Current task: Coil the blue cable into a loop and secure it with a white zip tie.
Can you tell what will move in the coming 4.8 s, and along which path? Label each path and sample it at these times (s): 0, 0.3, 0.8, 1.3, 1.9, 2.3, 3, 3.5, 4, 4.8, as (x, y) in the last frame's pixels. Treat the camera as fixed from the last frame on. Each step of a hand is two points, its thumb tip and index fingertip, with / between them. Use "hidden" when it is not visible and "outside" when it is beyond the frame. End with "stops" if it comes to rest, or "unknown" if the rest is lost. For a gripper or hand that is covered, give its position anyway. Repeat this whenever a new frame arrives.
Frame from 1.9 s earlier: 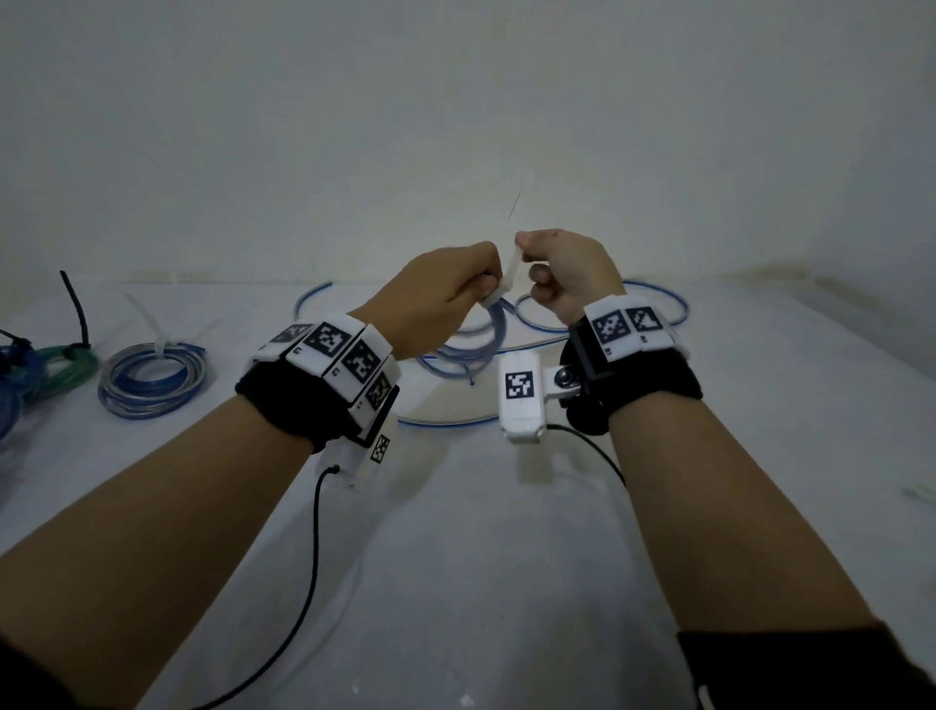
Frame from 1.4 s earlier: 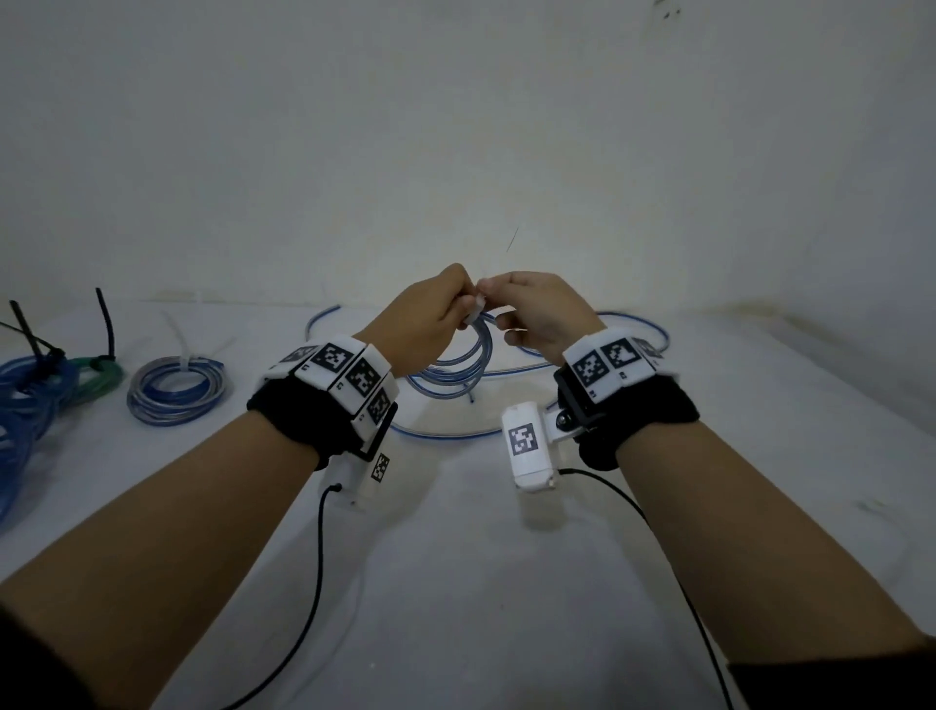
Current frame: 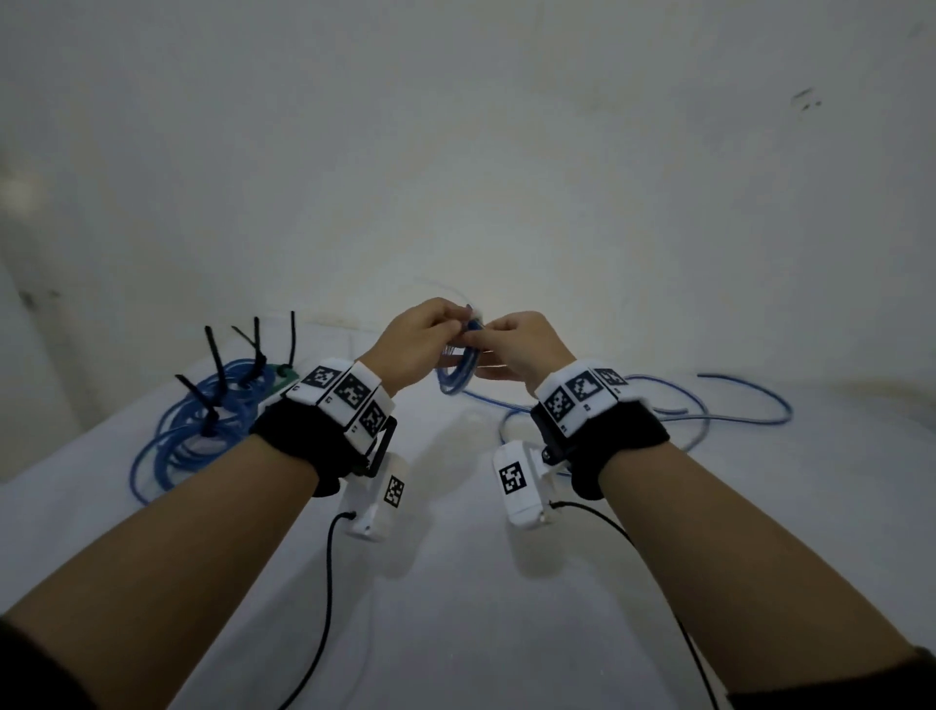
blue cable: (458, 360) (383, 357) (319, 392) (336, 394) (355, 397) stops
white zip tie: (462, 300) (415, 292) (340, 345) (358, 352) (378, 359) stops
blue cable: (673, 403) (673, 403) (673, 403) (673, 403) (552, 378) (579, 320) (623, 271) (561, 342) (577, 346) (575, 326)
left hand: (450, 317)/(467, 316) (383, 318)/(392, 320) (321, 330)/(318, 335) (439, 336)/(435, 340) (535, 375)/(538, 388) (543, 366)/(546, 377) (551, 298)/(573, 293) (550, 284)/(571, 276) (568, 333)/(569, 364) (563, 296)/(551, 323)
right hand: (461, 338)/(473, 347) (423, 336)/(417, 339) (350, 400)/(357, 399) (466, 411)/(481, 415) (575, 378)/(568, 381) (646, 319)/(642, 316) (685, 328)/(669, 324) (593, 360)/(578, 367) (584, 349)/(584, 348) (607, 344)/(613, 341)

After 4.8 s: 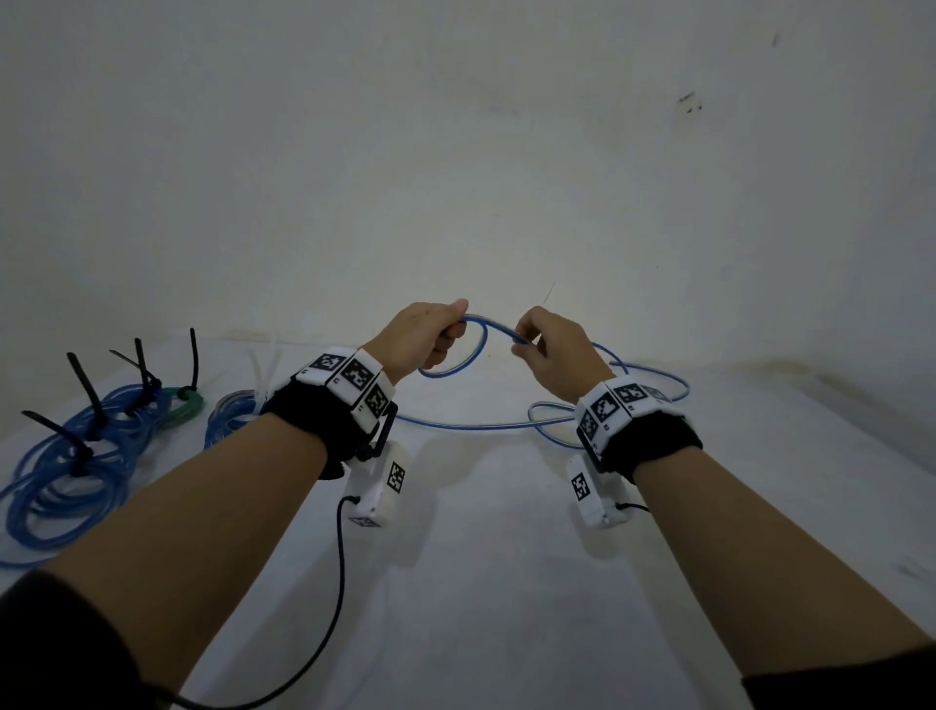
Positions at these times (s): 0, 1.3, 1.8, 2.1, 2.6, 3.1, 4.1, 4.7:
blue cable: (477, 328) (487, 284) (447, 284) (438, 303) (449, 328) (479, 347) (474, 297) (449, 286)
left hand: (461, 299)/(447, 328) (457, 268)/(463, 296) (463, 282)/(471, 299) (466, 316)/(459, 331) (455, 342)/(454, 356) (482, 332)/(463, 367) (448, 270)/(463, 288) (451, 271)/(464, 284)
right hand: (514, 343)/(520, 340) (531, 356)/(528, 353) (490, 358)/(479, 354) (488, 361)/(488, 355) (499, 348)/(498, 353) (499, 349)/(496, 348) (542, 351)/(536, 352) (488, 363)/(474, 373)

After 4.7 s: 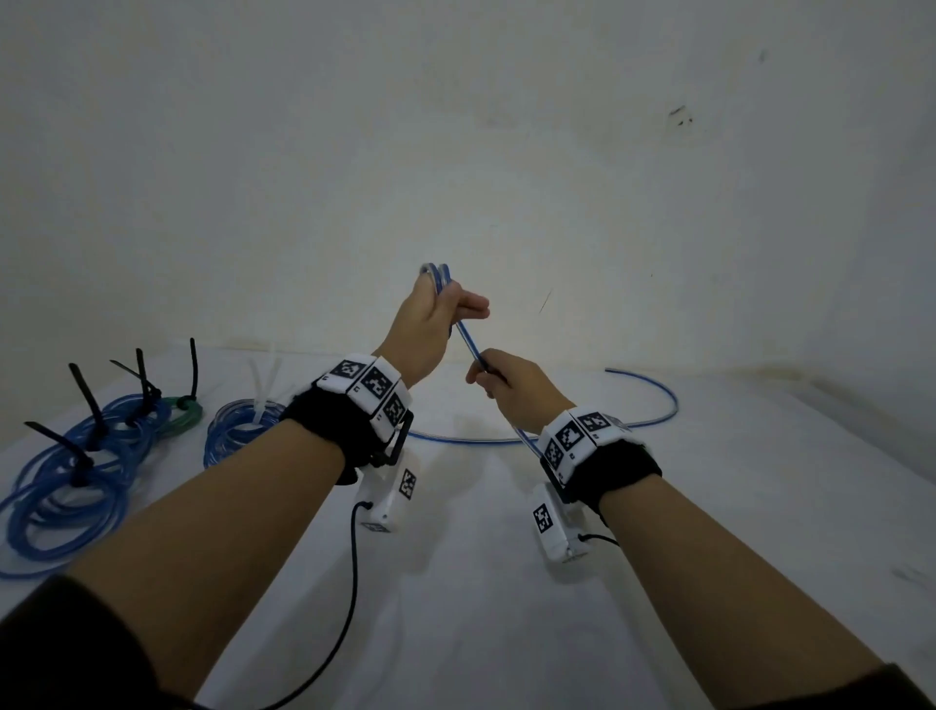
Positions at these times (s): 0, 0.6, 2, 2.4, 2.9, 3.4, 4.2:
blue cable: (448, 296) (438, 323) (452, 320) (450, 334) (451, 322) (479, 365) (517, 372)
left hand: (450, 281)/(462, 293) (450, 340)/(449, 350) (430, 286)/(444, 301) (417, 282)/(438, 297) (413, 284)/(447, 295) (473, 301)/(477, 345) (517, 319)/(531, 358)
right hand: (486, 371)/(473, 381) (506, 368)/(494, 365) (522, 377)/(525, 354) (487, 387)/(474, 375) (483, 369)/(477, 372) (511, 330)/(514, 312) (547, 343)/(556, 358)

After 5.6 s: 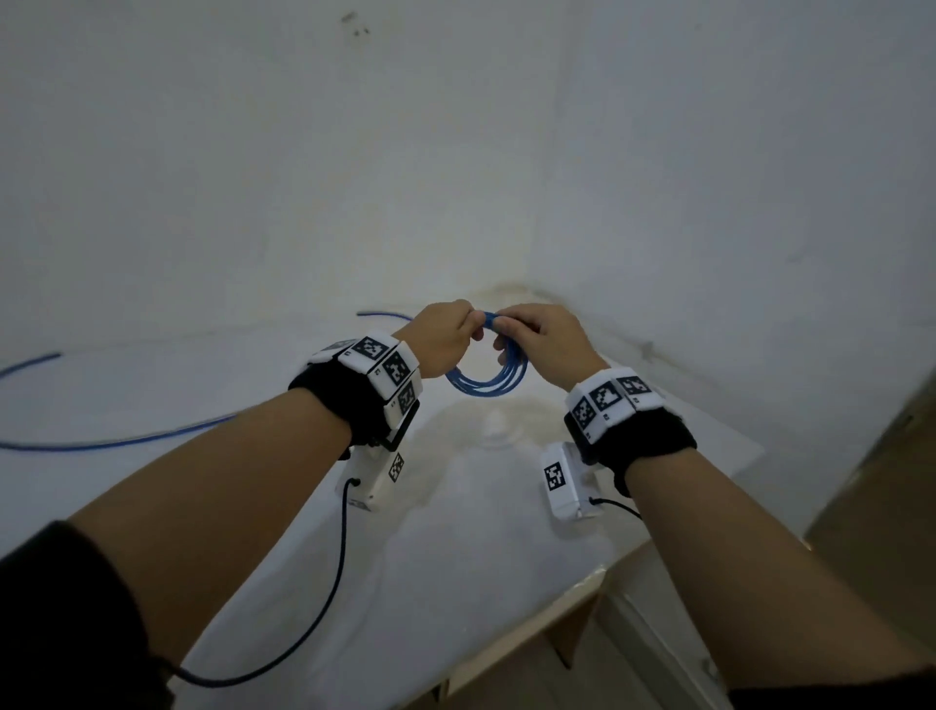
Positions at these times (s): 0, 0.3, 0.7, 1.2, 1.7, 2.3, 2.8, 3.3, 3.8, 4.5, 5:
blue cable: (487, 359) (526, 372) (517, 377) (467, 359) (300, 337) (115, 367) (44, 383) (44, 372) (38, 377) (46, 383) (41, 391)
white zip tie: hidden hidden (591, 461) (555, 389) (347, 264) (119, 283) (69, 299) (61, 317) (64, 321) (66, 315) (75, 322)
left hand: (480, 308)/(478, 335) (518, 325)/(513, 354) (506, 330)/(503, 358) (452, 312)/(452, 339) (264, 293)/(270, 319) (58, 308)/(75, 342) outside/(20, 348) (1, 311)/(29, 311) (16, 301)/(28, 302) (33, 305)/(49, 307) (41, 318)/(53, 318)
right hand: (504, 317)/(492, 330) (589, 392)/(600, 402) (600, 436)/(609, 437) (559, 372)/(561, 370) (335, 320)/(331, 327) (104, 318)/(95, 322) (35, 336)/(32, 331) (73, 267)/(51, 292) (71, 305)/(78, 313) (75, 309)/(81, 320) (74, 307)/(89, 303)

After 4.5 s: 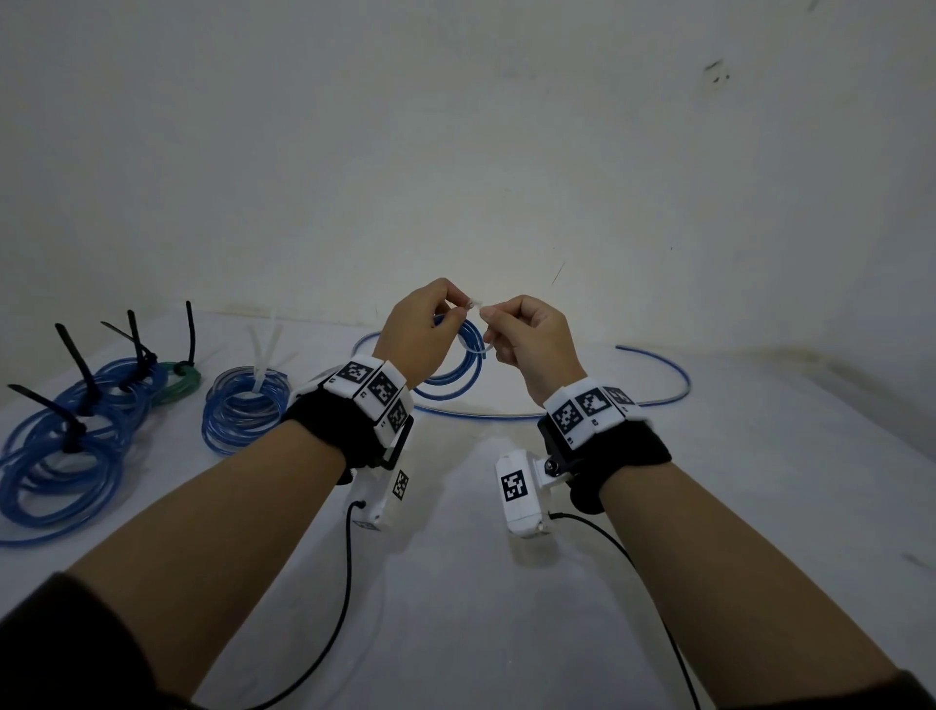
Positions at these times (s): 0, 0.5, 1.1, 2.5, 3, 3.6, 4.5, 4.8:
blue cable: (450, 362) (447, 367) (453, 374) (477, 380) (455, 361) (345, 340) (215, 417) (215, 417)
white zip tie: (478, 315) (479, 321) (489, 333) (499, 326) (468, 305) (375, 258) (237, 366) (237, 366)
left hand: (461, 303)/(467, 306) (463, 314)/(467, 315) (470, 319)/(482, 322) (492, 327)/(487, 332) (455, 308)/(453, 309) (337, 296)/(339, 282) (241, 307)/(251, 311) (355, 326)/(357, 327)
right hand: (487, 312)/(490, 321) (485, 310)/(488, 307) (499, 307)/(498, 311) (498, 310)/(501, 318) (477, 277)/(476, 284) (363, 308)/(364, 306) (280, 383)/(289, 391) (420, 408)/(428, 389)

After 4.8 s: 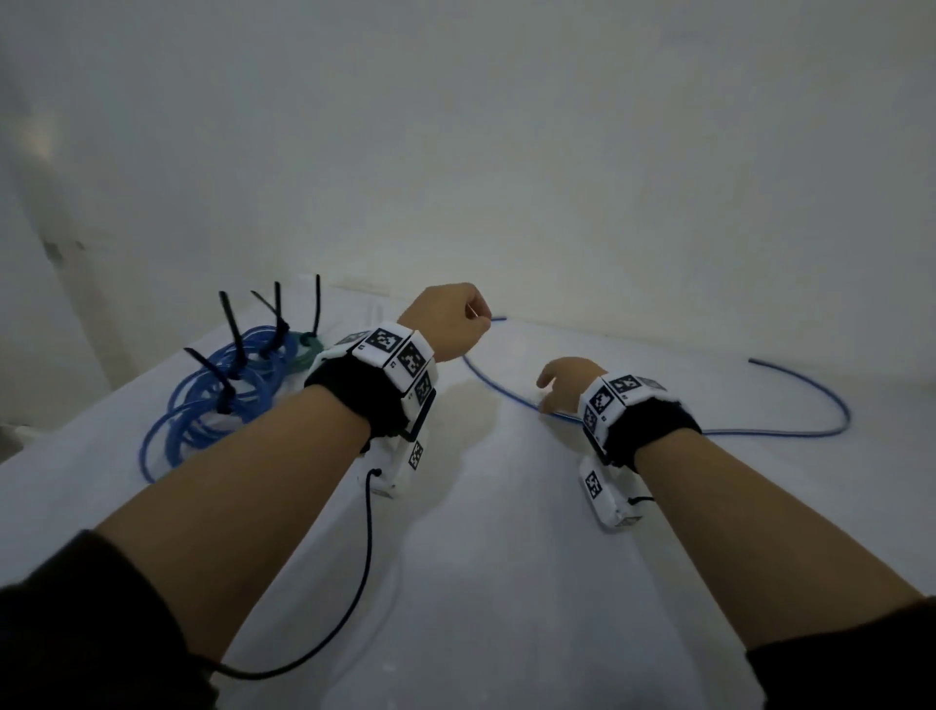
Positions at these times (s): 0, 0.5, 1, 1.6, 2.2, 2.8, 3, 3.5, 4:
blue cable: (570, 419) (581, 368) (628, 311) (677, 227) (587, 309) (620, 327) (612, 310) (608, 263) (571, 253)
left hand: (488, 316)/(488, 317) (550, 355)/(550, 349) (599, 310)/(615, 314) (592, 302)/(614, 319) (606, 285)/(606, 303) (614, 303)/(611, 341) (605, 274)/(609, 308) (585, 240)/(608, 249) (575, 218)/(586, 228)
right hand: (539, 408)/(545, 387) (622, 377)/(616, 377) (641, 313)/(629, 297) (750, 278)/(733, 274) (616, 359)/(596, 353) (654, 309)/(639, 313) (661, 328)/(653, 308) (670, 330)/(660, 327) (602, 324)/(594, 307)

